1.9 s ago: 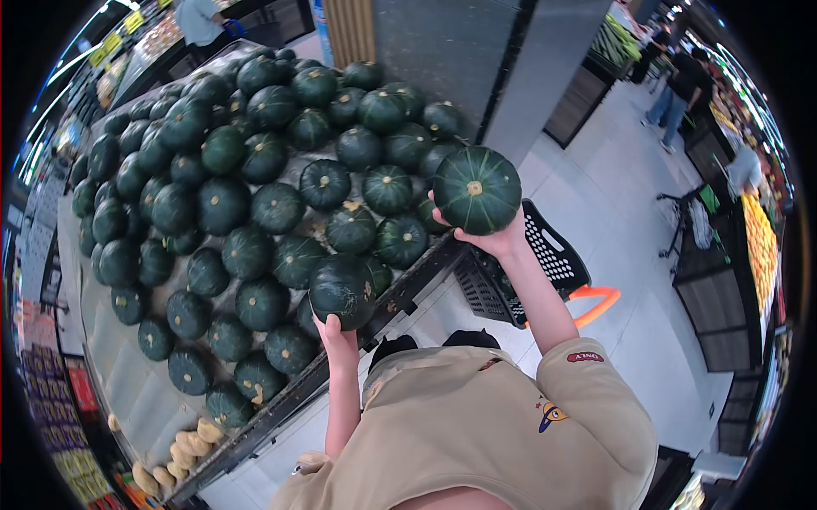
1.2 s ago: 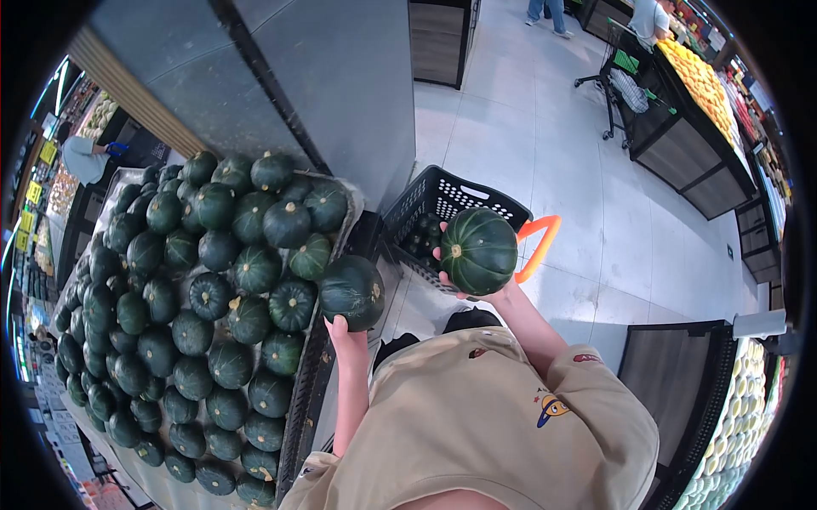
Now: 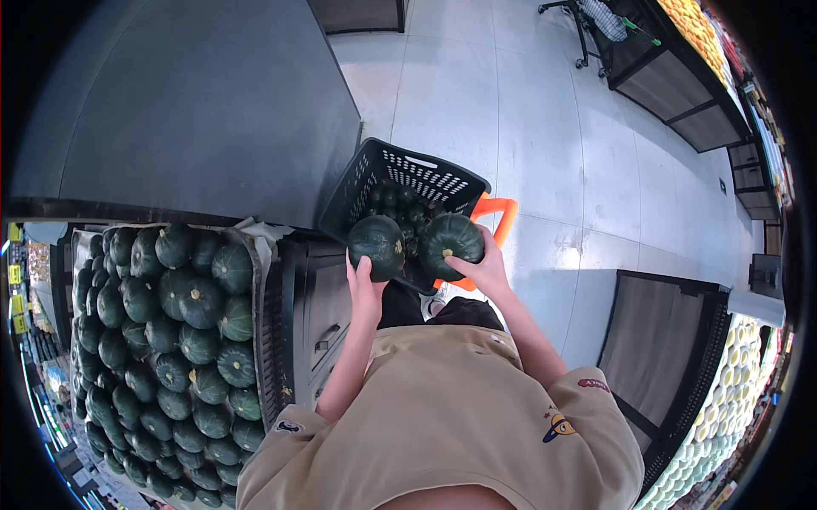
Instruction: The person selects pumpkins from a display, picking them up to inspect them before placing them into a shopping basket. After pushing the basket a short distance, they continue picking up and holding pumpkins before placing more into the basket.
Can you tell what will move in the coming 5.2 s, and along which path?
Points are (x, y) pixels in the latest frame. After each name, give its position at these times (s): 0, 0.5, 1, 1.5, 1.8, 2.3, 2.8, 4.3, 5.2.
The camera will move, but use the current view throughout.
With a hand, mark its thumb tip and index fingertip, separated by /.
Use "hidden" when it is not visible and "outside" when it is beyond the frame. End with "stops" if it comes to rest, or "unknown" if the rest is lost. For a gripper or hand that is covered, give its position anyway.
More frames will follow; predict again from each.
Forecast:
dark green pumpkin: (377, 247) (351, 215) (359, 221) (383, 211) (388, 219) (386, 226) (381, 223) hidden hidden
green striped pumpkin: (452, 246) (409, 239) (404, 244) (423, 228) (418, 226) (417, 227) (415, 212) hidden hidden
left hand: (360, 254)/(368, 238) (359, 218)/(345, 211) (372, 236)/(350, 221) (393, 228)/(373, 209) (393, 237)/(383, 217) (385, 243)/(389, 226) (398, 253)/(395, 249) (380, 419)/(384, 416) (371, 437)/(373, 433)
right hand: (448, 260)/(467, 225) (400, 248)/(429, 229) (396, 250)/(421, 244) (417, 241)/(433, 228) (418, 240)/(425, 222) (426, 230)/(419, 218) (414, 230)/(413, 232) (356, 352)/(360, 346) (123, 438)/(100, 436)

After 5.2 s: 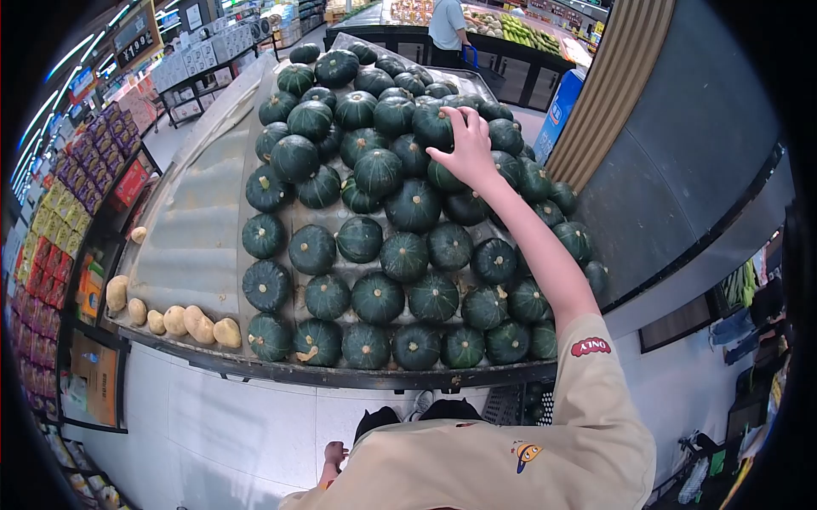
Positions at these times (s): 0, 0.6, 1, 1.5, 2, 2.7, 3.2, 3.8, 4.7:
large dark green pumpkin: (435, 126) (429, 116) (445, 159) (448, 252) (382, 300) (354, 302) (365, 309) (365, 326) (328, 343)
left hand: (339, 438)/(340, 438) (330, 399)/(334, 393) (316, 346)/(325, 332) (345, 320)/(360, 307) (371, 314)/(365, 273) (316, 303)/(354, 298) (328, 309)/(357, 296) (328, 315)/(381, 316) (291, 329)/(352, 330)
right hand: (433, 153)/(446, 112) (423, 145)/(436, 99) (485, 146)/(421, 140) (496, 244)/(434, 225) (373, 334)/(378, 270) (363, 345)/(380, 266) (346, 349)/(374, 268) (381, 317)/(393, 248) (429, 193)/(461, 163)

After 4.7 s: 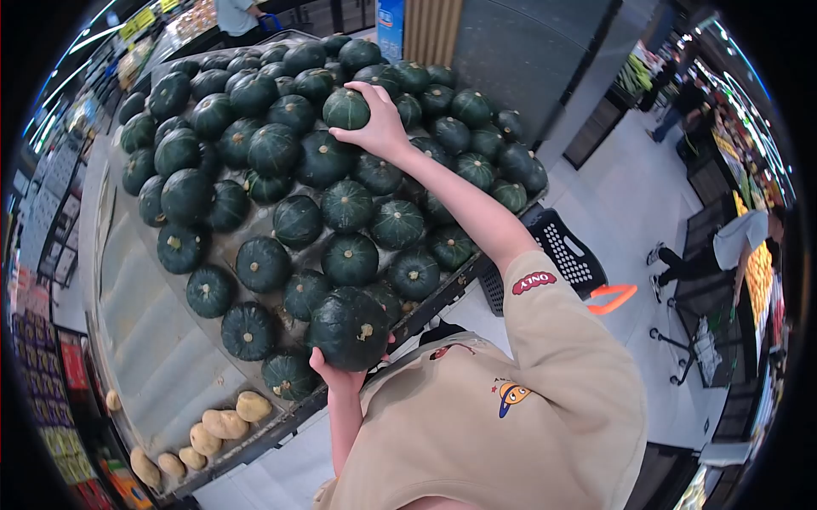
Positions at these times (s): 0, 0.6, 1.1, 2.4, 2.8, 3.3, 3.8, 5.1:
large dark green pumpkin: (349, 329) (437, 321) (590, 315) (553, 240) (536, 246) (539, 240) (537, 254) (544, 252)
small green pumpkin: (346, 111) (556, 274) (629, 288) (604, 276) (631, 281) (634, 286) (634, 283) (572, 273)
left hand: (312, 344)/(358, 300) (368, 309)/(429, 292) (538, 306)/(561, 301) (544, 234)/(536, 248) (532, 253)/(515, 250) (539, 251)/(518, 247) (535, 269)/(521, 255) (575, 266)/(568, 263)
right hand: (336, 132)/(350, 87) (587, 273)/(552, 254) (624, 302)/(645, 275) (622, 270)/(602, 270) (647, 270)/(624, 280) (649, 268)/(628, 282) (635, 267)/(633, 284) (618, 281)/(627, 267)

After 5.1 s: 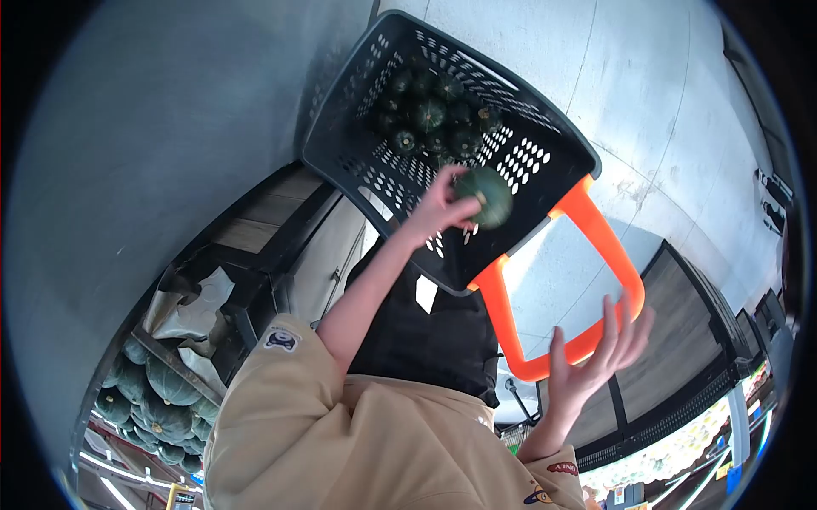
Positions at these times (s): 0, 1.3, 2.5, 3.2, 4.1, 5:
small green pumpkin: (483, 198) (437, 164) hidden hidden hidden hidden
round dark green pumpkin: (165, 409) (165, 409) (165, 409) (163, 409) (201, 442) (237, 464)
left hand: (475, 203)/(468, 174) (453, 190)/(444, 177) (353, 372)/(349, 364) (283, 462)/(275, 458) (260, 472)/(251, 468) (250, 490)/(230, 469)
right hand: (567, 330)/(609, 297) (598, 316)/(618, 291) (602, 309)/(636, 293) (188, 441)/(148, 444) (201, 482)/(205, 459) (249, 482)/(237, 506)

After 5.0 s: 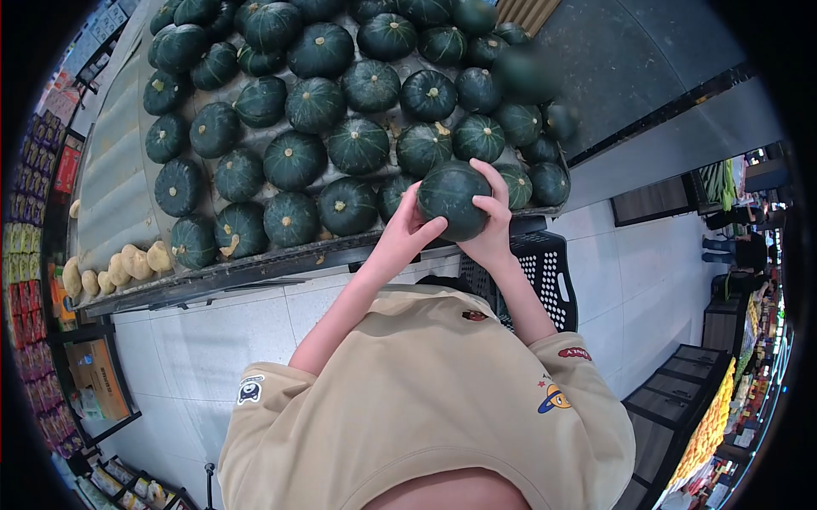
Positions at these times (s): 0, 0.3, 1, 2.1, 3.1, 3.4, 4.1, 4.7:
round dark green pumpkin: (453, 200) (437, 208) (432, 211) (405, 223) (397, 225) (398, 225) (395, 224) (389, 225)
green striped pumpkin: (521, 73) (521, 73) (521, 73) (522, 74) (515, 176) (511, 186) (491, 194) (517, 171)
left hand: (445, 219)/(432, 181) (427, 213)/(428, 187) (394, 196)/(446, 201) (391, 225)/(396, 196) (379, 215)/(408, 207) (379, 213)/(408, 205) (373, 215)/(403, 207) (371, 217)/(403, 209)
right hand: (440, 216)/(479, 195) (433, 228)/(461, 198) (424, 251)/(459, 172) (518, 78)/(548, 53) (549, 174)/(499, 159) (550, 176)/(492, 168) (502, 220)/(509, 169) (498, 193)/(531, 146)

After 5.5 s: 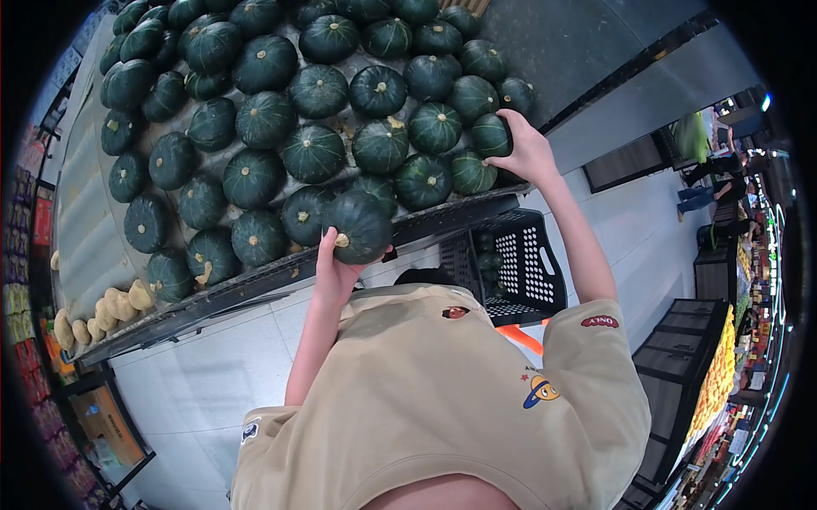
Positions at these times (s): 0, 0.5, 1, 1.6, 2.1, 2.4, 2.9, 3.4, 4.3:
round dark green pumpkin: (356, 227) (354, 234) (341, 242) (321, 258) (272, 284) (275, 257) (311, 225) (325, 238) (324, 244)
green striped pumpkin: (494, 136) (481, 123) stops
dark green pumpkin: (214, 47) (214, 47) (214, 47) (214, 47) (203, 48) (269, 41) (403, 101) (422, 134) (412, 134)
left hand: (331, 225)/(359, 210) (332, 233)/(342, 209) (318, 246)/(319, 221) (297, 271)/(305, 246) (244, 303)/(271, 266) (244, 273)/(279, 240) (274, 232)/(316, 208) (288, 244)/(329, 217) (287, 252)/(327, 224)
right hand: (492, 159)/(501, 111) (468, 124)/(477, 83) (392, 44)/(391, 17) (229, 54)/(217, 23) (207, 70)/(186, 35) (281, 4)/(247, 34) (449, 79)/(383, 87) (464, 123)/(401, 120) (453, 119)/(394, 127)

